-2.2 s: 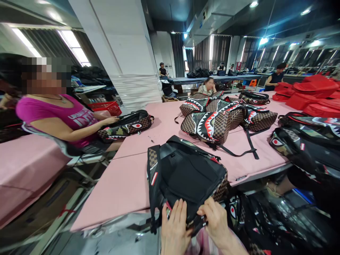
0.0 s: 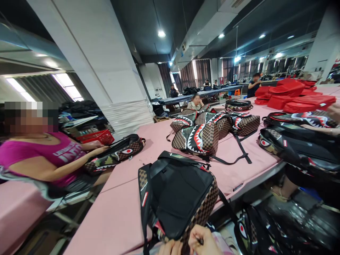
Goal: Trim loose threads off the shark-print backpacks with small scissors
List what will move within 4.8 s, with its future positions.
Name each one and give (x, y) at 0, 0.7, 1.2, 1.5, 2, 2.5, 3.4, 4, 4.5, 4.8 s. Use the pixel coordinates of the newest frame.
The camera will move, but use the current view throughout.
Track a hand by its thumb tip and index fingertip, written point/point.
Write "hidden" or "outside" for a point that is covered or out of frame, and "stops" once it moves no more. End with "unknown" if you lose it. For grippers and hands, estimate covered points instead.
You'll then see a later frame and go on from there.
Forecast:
checkered shark-print backpack: (178, 198) (177, 197) (184, 185) (182, 183) (183, 188) (184, 190) (177, 206) (172, 217) (173, 241) (168, 225)
small dark thread scissors: (200, 242) (204, 219) (207, 205) (227, 216) (212, 224) (205, 220) (213, 132) (217, 228) (224, 230) (213, 209)
right hand: (187, 241)/(192, 245) (187, 237)/(193, 241) (200, 202)/(202, 208) (220, 214)/(223, 207) (210, 221)/(211, 220) (208, 221)/(209, 220) (213, 132)/(211, 130) (213, 230)/(215, 230) (217, 229)/(220, 233) (208, 214)/(206, 204)

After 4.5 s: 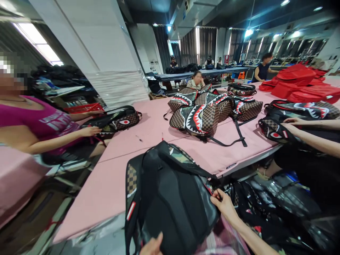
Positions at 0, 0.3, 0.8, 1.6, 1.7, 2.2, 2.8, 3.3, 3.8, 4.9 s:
checkered shark-print backpack: (171, 202) (167, 190) (167, 187) (163, 188) (166, 189) (166, 188) (169, 189) (162, 186) (165, 188) (165, 190)
small dark thread scissors: (217, 196) (208, 180) (208, 182) (196, 185) (191, 192) (203, 184) (206, 168) (200, 172) (146, 191) (142, 196)
left hand: (158, 224)/(159, 219) (150, 211)/(152, 207) (150, 212)/(152, 206) (155, 213)/(152, 223) (155, 213)/(154, 219) (155, 213)/(154, 218) (134, 214)/(127, 208) (137, 204)/(130, 194) (168, 211)/(166, 202) (137, 200)/(142, 199)
right hand: (211, 195)/(214, 198) (204, 184)/(202, 176) (204, 182)/(204, 186) (202, 183)/(198, 180) (198, 188)/(193, 188) (204, 182)/(201, 180) (200, 170)/(201, 164) (191, 178)/(193, 168) (149, 191)/(147, 186) (143, 195)/(147, 194)

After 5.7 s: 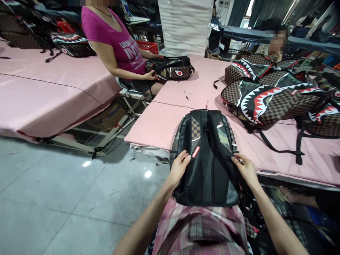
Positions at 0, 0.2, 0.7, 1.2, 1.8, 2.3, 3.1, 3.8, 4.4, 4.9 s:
checkered shark-print backpack: (205, 159) (207, 159) (208, 158) (209, 160) (207, 158) (207, 159) (206, 158) (205, 160) (209, 165) (206, 166)
small dark thread scissors: (239, 160) (236, 163) (235, 162) (212, 136) (210, 136) (209, 136) (208, 135) (209, 143) (233, 154) (214, 171)
left hand: (189, 158)/(188, 153) (197, 160)/(197, 158) (197, 150)/(195, 145) (199, 132)/(203, 135) (203, 132)/(202, 131) stops
right hand: (233, 158)/(233, 154) (230, 162)/(231, 158) (233, 161)/(233, 154) (204, 136)/(205, 140) (213, 140)/(213, 136) (213, 139)/(211, 137) (213, 138)/(210, 137) (205, 143)/(207, 142) (230, 150)/(226, 148) (214, 171)/(212, 164)

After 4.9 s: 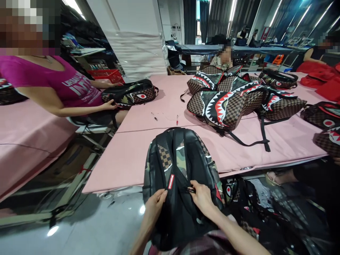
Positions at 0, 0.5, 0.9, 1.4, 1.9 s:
checkered shark-print backpack: (182, 188) (182, 181) (184, 174) (186, 177) (188, 188)
small dark thread scissors: (191, 190) (192, 189) (205, 186) (219, 167) (213, 152)
left hand: (170, 190)/(170, 193) (173, 161)/(172, 157) (196, 142)/(194, 144) (193, 140)/(193, 143) unknown
right hand: (191, 189)/(189, 183) (194, 187)/(189, 182) (208, 186)/(197, 182) (214, 166)/(212, 171) (211, 154)/(211, 150)

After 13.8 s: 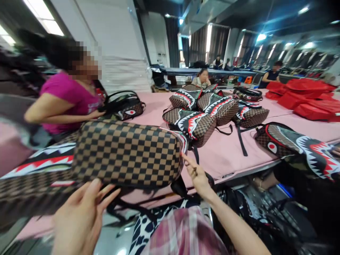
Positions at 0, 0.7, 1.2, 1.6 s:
small dark thread scissors: (193, 169) (186, 162) (182, 159) (186, 159)
left hand: (99, 186)/(96, 186) (96, 186)/(88, 186) stops
right hand: (187, 169)/(181, 159) (187, 164)/(186, 162) (183, 161)/(183, 160) (186, 161)/(186, 159)

